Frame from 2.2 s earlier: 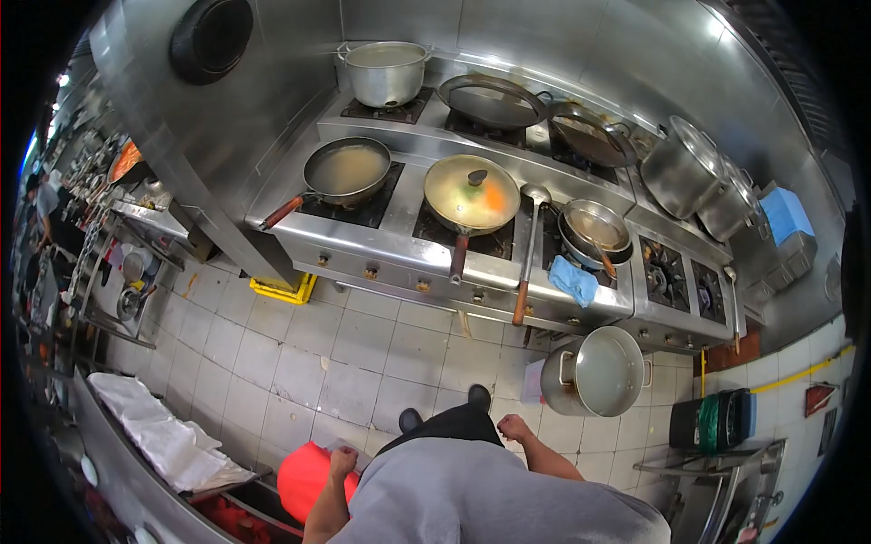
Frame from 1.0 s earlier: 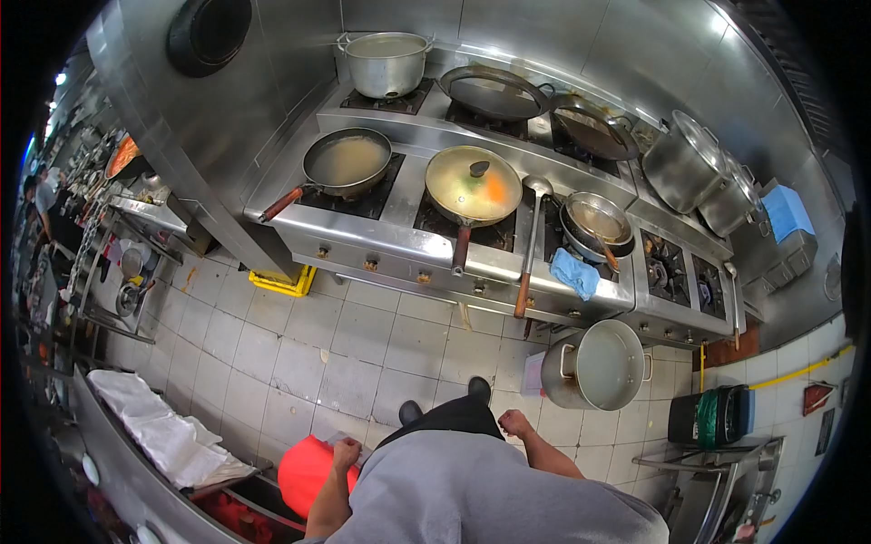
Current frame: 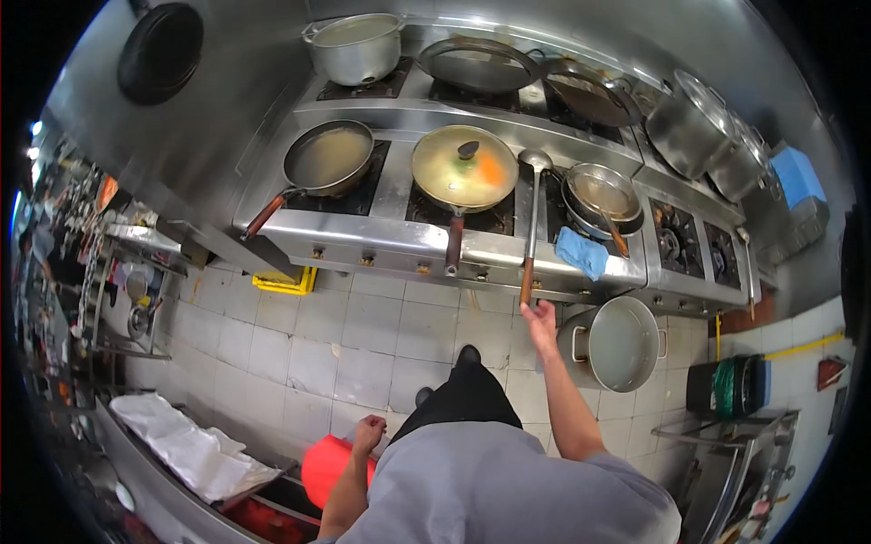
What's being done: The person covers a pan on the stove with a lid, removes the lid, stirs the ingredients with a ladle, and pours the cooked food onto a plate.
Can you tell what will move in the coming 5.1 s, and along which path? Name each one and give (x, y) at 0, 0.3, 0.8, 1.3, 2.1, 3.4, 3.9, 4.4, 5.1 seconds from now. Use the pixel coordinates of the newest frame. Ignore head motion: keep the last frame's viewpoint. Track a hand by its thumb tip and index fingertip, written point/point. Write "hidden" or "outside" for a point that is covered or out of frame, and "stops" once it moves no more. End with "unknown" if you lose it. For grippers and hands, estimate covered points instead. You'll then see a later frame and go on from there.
glass lid with black knob: (464, 166) (464, 166) (464, 166) (464, 165) (378, 128) (369, 129) stops
long steel ladle with wooden handle: (532, 224) (536, 218) (553, 215) (535, 240) (524, 245) (560, 228) (569, 234) (555, 216) (500, 205)
left hand: (383, 418)/(384, 420) (384, 360)/(385, 360) (417, 231)/(416, 228) (471, 149)/(461, 141) (382, 106)/(371, 101) (473, 249)/(469, 249) (483, 259)/(480, 259) (467, 259)/(463, 259) (452, 243)/(447, 242)
right hand: (524, 304)/(540, 299) (518, 270)/(531, 268) (541, 278)/(544, 295) (525, 300)/(527, 314) (505, 302)/(508, 316) (552, 296)/(557, 312) (562, 305)/(566, 319) (547, 291)/(552, 304) (542, 250)/(551, 247)

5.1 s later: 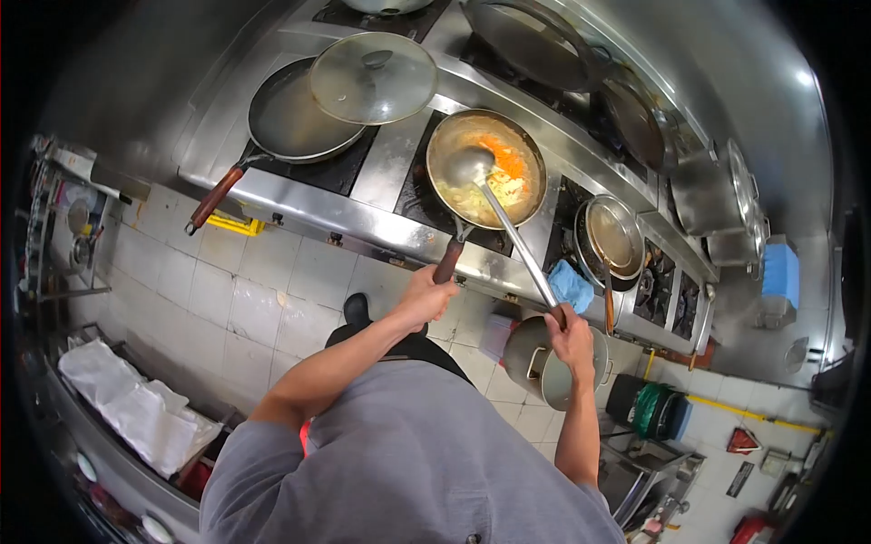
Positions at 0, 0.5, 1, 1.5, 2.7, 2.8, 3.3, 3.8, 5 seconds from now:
long steel ladle with wooden handle: (517, 241) (512, 243) (511, 265) (525, 269) (495, 244) stops
left hand: (456, 285)/(450, 281) (459, 293)/(451, 288) (409, 262)/(419, 277) (393, 256)/(396, 256) (460, 260)/(461, 266) (461, 260)/(461, 265) (463, 261)/(464, 267) (462, 260)/(462, 266) (473, 294)/(462, 285)
right hand: (548, 313)/(557, 310) (536, 327)/(546, 333) (474, 321)/(475, 337) (484, 319)/(489, 339) (592, 207)/(576, 201) (605, 236)/(598, 234) (644, 328)/(634, 317) (624, 286)/(615, 288) (557, 318)/(547, 310)

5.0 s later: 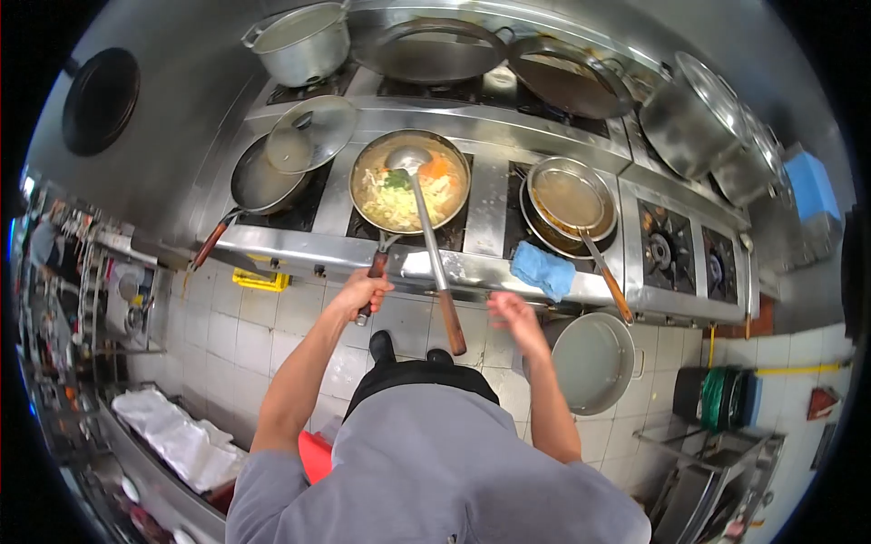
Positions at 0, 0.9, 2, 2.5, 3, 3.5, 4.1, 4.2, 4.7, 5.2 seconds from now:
long steel ladle with wooden handle: (431, 248) (315, 319) (229, 514) (225, 514) (215, 537) (215, 533) (213, 523) (213, 523) (216, 524) (222, 528)
frying pan with dark wooden handle: (410, 182) (223, 346) outside outside outside outside outside stops
left hand: (392, 284)/(382, 278) (291, 457)/(284, 458) outside outside outside outside outside outside outside outside
right hand: (501, 297)/(495, 293) (333, 377)/(347, 378) (218, 512)/(220, 504) (208, 511)/(208, 502) (192, 527)/(191, 521) (195, 528)/(192, 519) (191, 521)/(190, 511) (190, 520)/(188, 511) (195, 519)/(192, 514) (198, 520)/(196, 520)

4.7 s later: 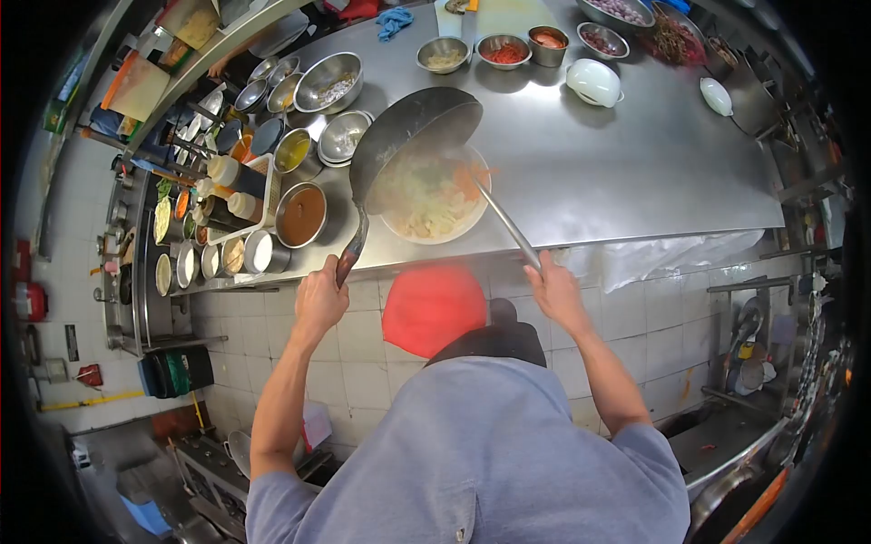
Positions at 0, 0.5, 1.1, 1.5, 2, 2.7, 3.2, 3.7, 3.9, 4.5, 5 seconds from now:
long steel ladle with wooden handle: (514, 231) (496, 239) (503, 229) (504, 232) (514, 231) (500, 234) (510, 222) (445, 229) (377, 294) (336, 357) (306, 437)
frying pan with dark wooden handle: (414, 144) (420, 142) (419, 136) (421, 131) (351, 124) (254, 227) (258, 235) (276, 232) (289, 226) (290, 286) (266, 395)
left hand: (341, 282)/(335, 269) (338, 273)/(332, 262) (332, 266)/(328, 253) (328, 254)/(327, 243) (307, 285)/(299, 275) (299, 366)/(290, 363) (307, 374)/(298, 369) (342, 356)/(334, 361) (353, 343)/(356, 358) (379, 402)/(377, 398) (339, 466)/(343, 461)
right hand: (531, 265)/(544, 265) (521, 270)/(530, 262) (529, 264)/(539, 260) (532, 264)/(542, 259) (533, 268)/(541, 265) (548, 248)/(551, 235) (565, 235)/(562, 221) (490, 283)/(487, 269) (401, 324)/(388, 311) (386, 339)/(383, 332) (493, 197)/(484, 183)

